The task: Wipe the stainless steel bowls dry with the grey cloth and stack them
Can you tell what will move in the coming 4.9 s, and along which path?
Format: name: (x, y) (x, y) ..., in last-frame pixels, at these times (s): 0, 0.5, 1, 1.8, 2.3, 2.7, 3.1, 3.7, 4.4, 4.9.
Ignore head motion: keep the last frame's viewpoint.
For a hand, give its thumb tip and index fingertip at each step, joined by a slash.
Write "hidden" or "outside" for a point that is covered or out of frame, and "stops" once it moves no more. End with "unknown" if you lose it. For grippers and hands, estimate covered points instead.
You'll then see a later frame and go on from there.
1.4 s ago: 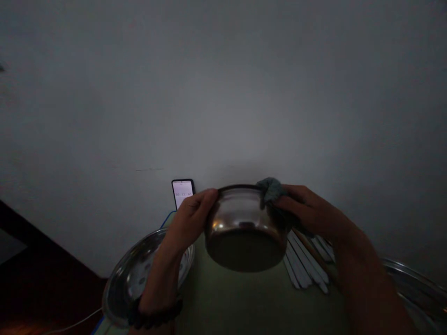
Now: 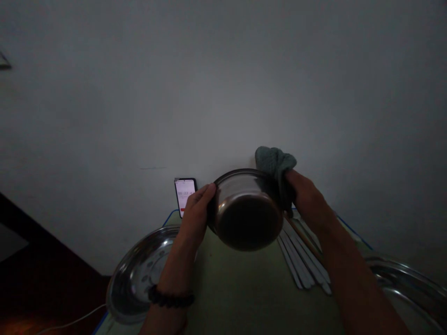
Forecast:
small stainless steel bowl: (246, 209) (246, 221) (251, 212) (255, 194) (246, 227) (245, 233) (241, 190) (248, 226) (249, 230) (250, 257)
grey cloth: (277, 171) (271, 199) (284, 192) (300, 185) (265, 204) (268, 208) (289, 190) (268, 205) (273, 206) (266, 222)
left hand: (217, 184)/(221, 194) (225, 191)/(219, 209) (222, 186)/(223, 208) (213, 179)/(212, 207) (232, 191)/(227, 214) (227, 191)/(225, 213) (201, 178)/(211, 190) (228, 188)/(225, 205) (229, 191)/(227, 209) (244, 207)/(239, 227)
right hand: (281, 166)/(263, 168) (268, 191)/(261, 198) (274, 179)/(271, 189) (288, 170)/(277, 175) (256, 192)/(257, 205) (259, 192)/(256, 204) (279, 174)/(266, 178) (260, 188)/(261, 202) (263, 190)/(262, 203) (249, 205)/(253, 218)

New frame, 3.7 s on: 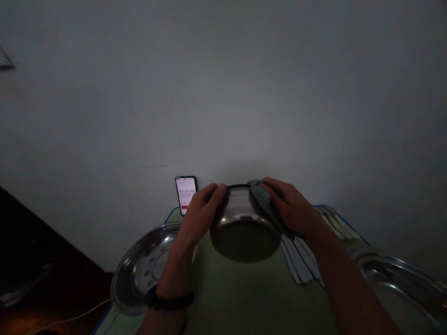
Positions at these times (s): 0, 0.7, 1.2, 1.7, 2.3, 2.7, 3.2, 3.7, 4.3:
small stainless steel bowl: (246, 222) (247, 226) (248, 252) (247, 225) (248, 202) (241, 221) (234, 205) (220, 193) (221, 204)
grey cloth: (265, 202) (271, 203) (264, 218) (282, 200) (290, 191) (242, 188) (243, 181) (250, 182) (279, 174)
left hand: (227, 186)/(224, 202) (228, 188)/(226, 206) (243, 204)/(238, 223) (222, 189)/(226, 206) (212, 184)/(219, 196) (227, 186)/(232, 197) (204, 172)/(213, 199) (185, 172)/(199, 183) (197, 174)/(204, 192)
right hand: (258, 185)/(259, 199) (261, 188)/(260, 200) (247, 202)/(251, 215) (264, 187)/(257, 192) (275, 173)/(266, 176) (245, 186)/(236, 179) (237, 188)/(236, 169) (239, 201)/(252, 163) (299, 163)/(287, 161)

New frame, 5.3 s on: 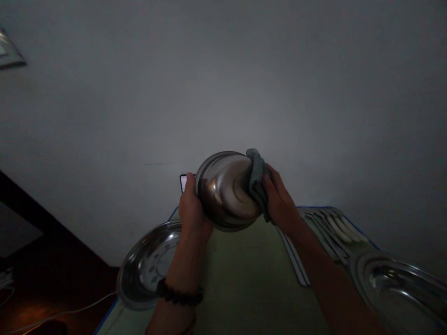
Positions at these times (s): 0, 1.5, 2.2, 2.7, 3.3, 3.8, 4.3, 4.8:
small stainless steel bowl: hidden (234, 172) (260, 186) (256, 196) (230, 183) (238, 174) (246, 184) (242, 204)
grey cloth: (258, 181) (249, 180) (267, 179) (257, 183) (264, 183) (261, 180) (275, 189) (251, 189)
right hand: (265, 175)/(258, 163) (240, 201)/(249, 161) (262, 180)/(271, 156) (252, 188)/(255, 165) (267, 179)/(267, 160) (233, 199)/(270, 164) (277, 177)/(272, 163) (246, 194)/(248, 175)

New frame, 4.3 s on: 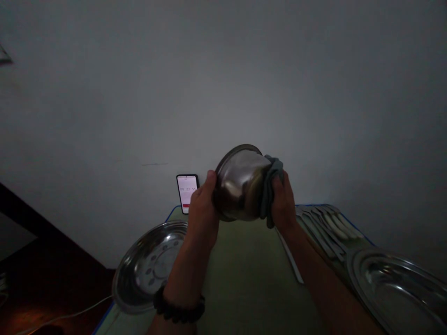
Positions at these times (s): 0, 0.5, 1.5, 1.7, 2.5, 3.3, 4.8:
small stainless steel bowl: (242, 183) (239, 204) (234, 184) (230, 182) (229, 177) (227, 177) (241, 187)
grey cloth: (272, 188) (248, 188) (240, 187) (238, 191) (257, 182) (255, 187) (264, 180)
left hand: (213, 169)/(227, 178) (228, 176)/(234, 193) (211, 177)/(223, 169) (205, 180)/(218, 171) (197, 186)/(207, 172) (195, 178)/(207, 169) (213, 176)/(227, 177)
right hand: (274, 176)/(269, 162) (243, 194)/(244, 175) (228, 209)/(217, 195) (227, 212)/(217, 200) (253, 201)/(257, 177) (279, 178)/(266, 153) (263, 187)/(271, 159)

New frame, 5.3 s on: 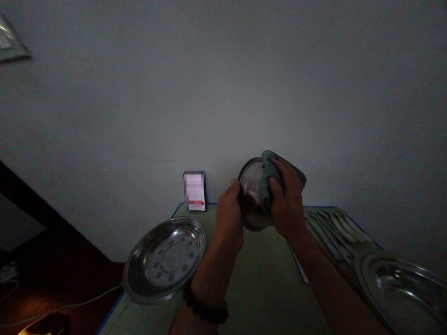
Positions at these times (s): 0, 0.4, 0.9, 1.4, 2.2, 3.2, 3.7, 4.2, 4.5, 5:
small stainless steel bowl: (260, 193) (243, 188) (255, 188) (253, 201) (248, 183) (253, 181) (258, 183) (251, 178) (243, 176) (252, 175)
grey cloth: (275, 179) (264, 182) (283, 187) (261, 185) (277, 180) (283, 177) (264, 175) (287, 171) (264, 177) (280, 168)
left hand: (237, 179)/(251, 182) (219, 187)/(234, 175) (229, 176)/(242, 180) (235, 180)/(240, 185) (217, 167)/(232, 172) (225, 170)/(233, 177) (240, 178)/(242, 176) (221, 168)/(231, 166) (215, 175)/(230, 166) (221, 170)/(232, 167)
right hand: (273, 179)/(272, 160) (266, 181)/(269, 167) (286, 171)/(278, 167) (256, 189)/(257, 171) (283, 172)/(283, 161) (289, 172)/(285, 157) (247, 193)/(257, 165) (290, 172)/(289, 156) (258, 188)/(266, 162) (279, 179)/(290, 150)

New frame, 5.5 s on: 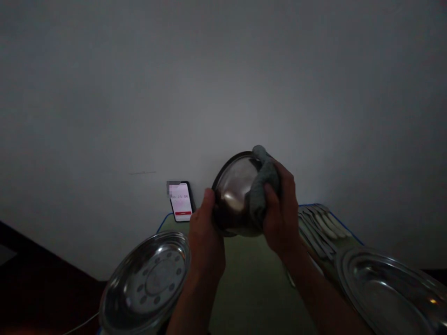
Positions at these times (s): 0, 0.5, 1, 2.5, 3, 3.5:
small stainless steel bowl: (242, 194) (247, 201) (230, 187) (224, 192) (221, 189) (220, 188)
grey cloth: (264, 183) (258, 188) (271, 187) (253, 195) (253, 193) (247, 196)
left hand: (210, 191)/(222, 198) (224, 193)/(229, 218) (192, 190)/(206, 177) (196, 196)/(210, 181) (191, 193)/(204, 178) (185, 193)/(202, 176)
right hand: (259, 195)/(266, 162) (251, 197)/(255, 169) (277, 183)/(279, 158) (246, 199)/(255, 167) (246, 206)/(256, 167) (238, 211)/(249, 172)

